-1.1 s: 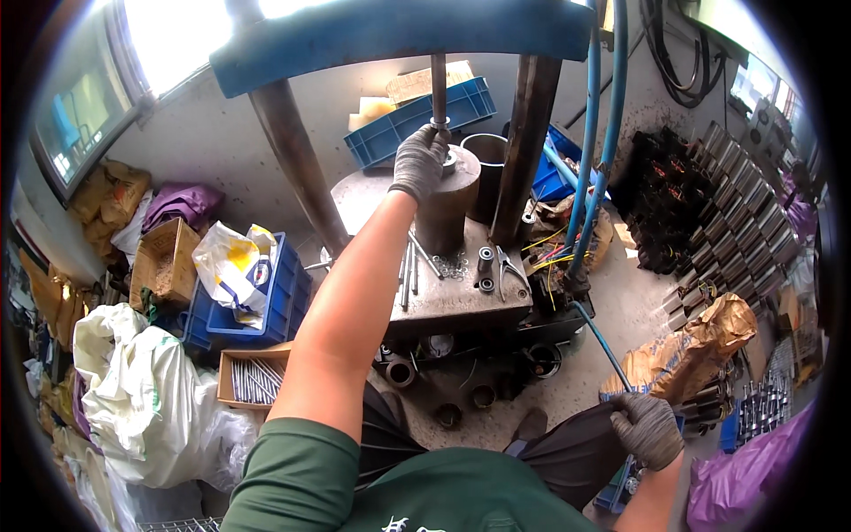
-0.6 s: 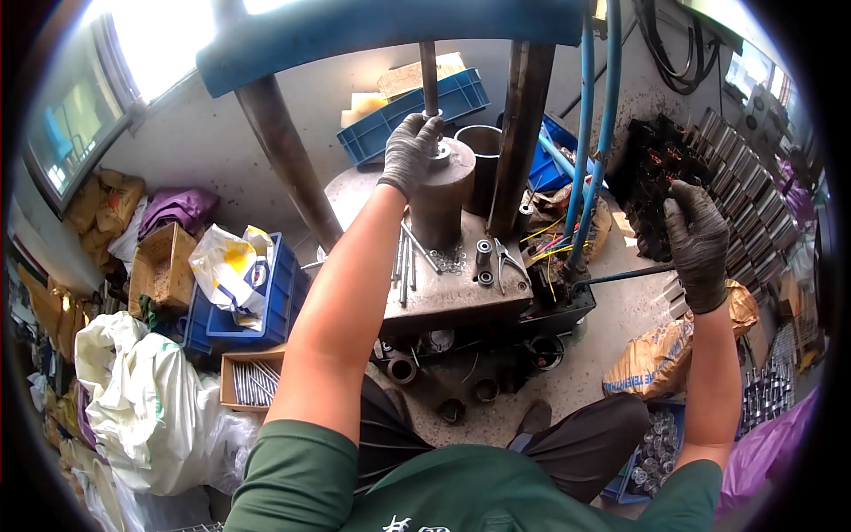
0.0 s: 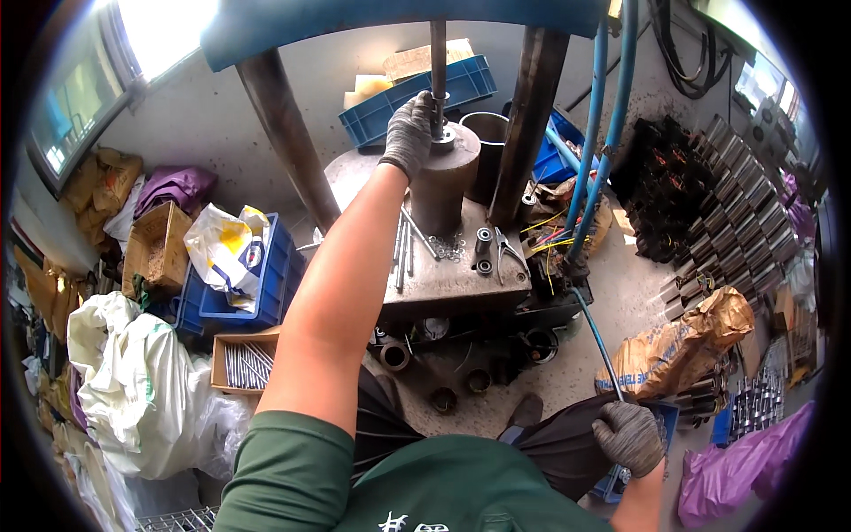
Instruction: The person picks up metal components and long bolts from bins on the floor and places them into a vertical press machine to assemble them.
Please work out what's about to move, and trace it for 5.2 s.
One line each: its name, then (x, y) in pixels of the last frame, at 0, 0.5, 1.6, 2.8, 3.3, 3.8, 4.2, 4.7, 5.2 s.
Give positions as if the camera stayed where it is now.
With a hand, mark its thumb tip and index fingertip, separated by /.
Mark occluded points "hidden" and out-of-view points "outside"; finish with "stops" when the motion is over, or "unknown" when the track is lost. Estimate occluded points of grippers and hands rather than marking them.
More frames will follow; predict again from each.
blue press lever with ball knob: (600, 342) (604, 339) (608, 339) (633, 282) (626, 263) (613, 319) (626, 330) stops
thick steel pressing tube: (439, 69) (435, 72) (443, 85) (437, 84) (457, 94) (434, 250) (423, 269) stops
round metal hub with shaft: (441, 136) (437, 135) (444, 138) (442, 138) (444, 135) (456, 343) (440, 337) (396, 316) (337, 233)
left hand: (426, 92)/(443, 103) (434, 95)/(446, 106) (434, 106)/(444, 115) (439, 110)/(444, 101) (451, 129)/(449, 111) (433, 283)/(451, 297) (429, 294)/(436, 306) (386, 287)/(391, 285) (303, 224)/(309, 226)
right hand: (598, 427)/(603, 418) (613, 413)/(616, 401) (618, 407)/(618, 392) (680, 228)/(683, 213) (661, 184)/(665, 174) (620, 369)/(632, 344) (521, 327)/(522, 310) (512, 317)/(511, 304) (504, 303)/(502, 291)

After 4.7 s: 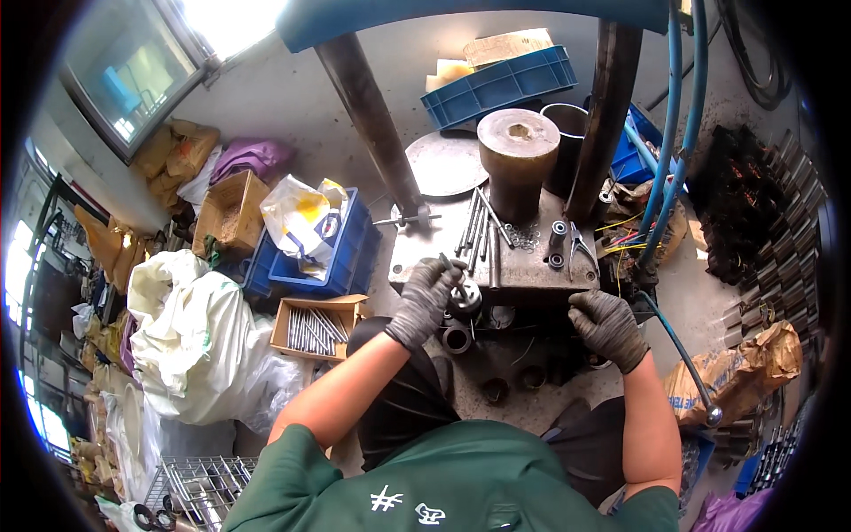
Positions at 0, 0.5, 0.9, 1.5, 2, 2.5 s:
round metal hub with shaft: (461, 295) (414, 210) stops
long thin steel bolt: hidden hidden (467, 223) (470, 225) (547, 290) (554, 302)
left hand: (456, 268)/(462, 267) (382, 199)/(387, 202) (461, 244)/(451, 227) (466, 235)/(463, 220) (539, 311)/(549, 303) (550, 325)/(556, 318)
right hand: (576, 315)/(577, 301) (570, 299)/(570, 287) (581, 257)/(577, 239) (560, 239)/(563, 227) (569, 257)/(563, 242) (579, 266)/(573, 250)

